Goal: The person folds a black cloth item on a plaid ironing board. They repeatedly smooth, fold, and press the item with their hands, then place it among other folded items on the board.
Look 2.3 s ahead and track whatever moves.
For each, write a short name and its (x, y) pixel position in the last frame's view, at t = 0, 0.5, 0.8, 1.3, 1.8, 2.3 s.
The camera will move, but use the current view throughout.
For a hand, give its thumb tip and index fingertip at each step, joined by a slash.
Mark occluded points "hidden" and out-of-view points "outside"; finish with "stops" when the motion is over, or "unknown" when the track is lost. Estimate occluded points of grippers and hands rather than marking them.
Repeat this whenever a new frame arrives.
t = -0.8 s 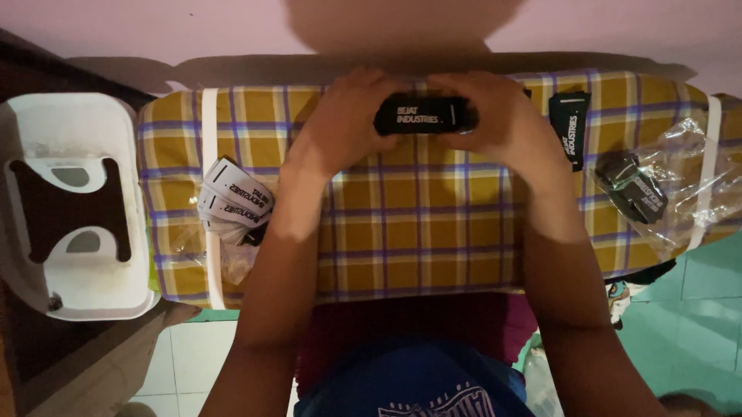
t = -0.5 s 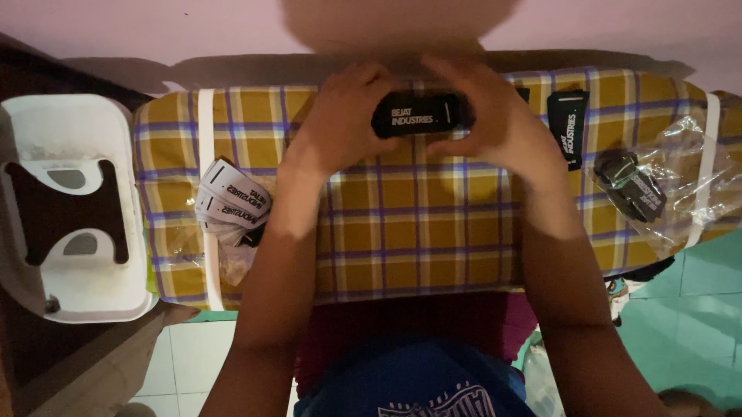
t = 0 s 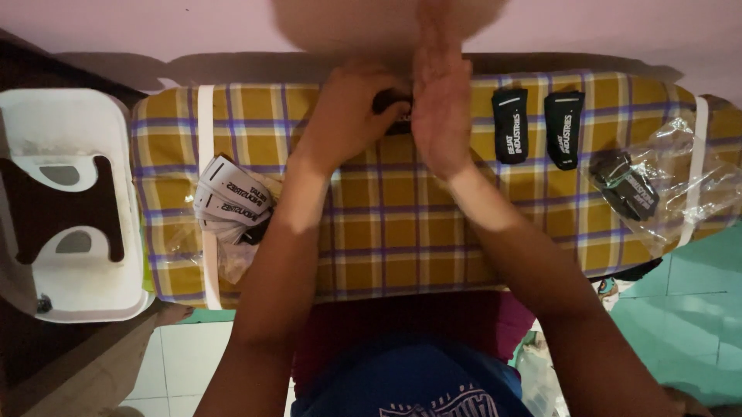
left hand: (405, 103)/(408, 101) (405, 118)/(415, 95) (406, 120)/(419, 101) (396, 109)/(403, 102) (389, 109)/(393, 110) (392, 106)/(391, 103)
right hand: (473, 69)/(452, 20) (485, 72)/(448, 27) (478, 92)/(442, 69) (477, 68)/(436, 36) (513, 72)/(486, 67) (405, 110)/(403, 103)

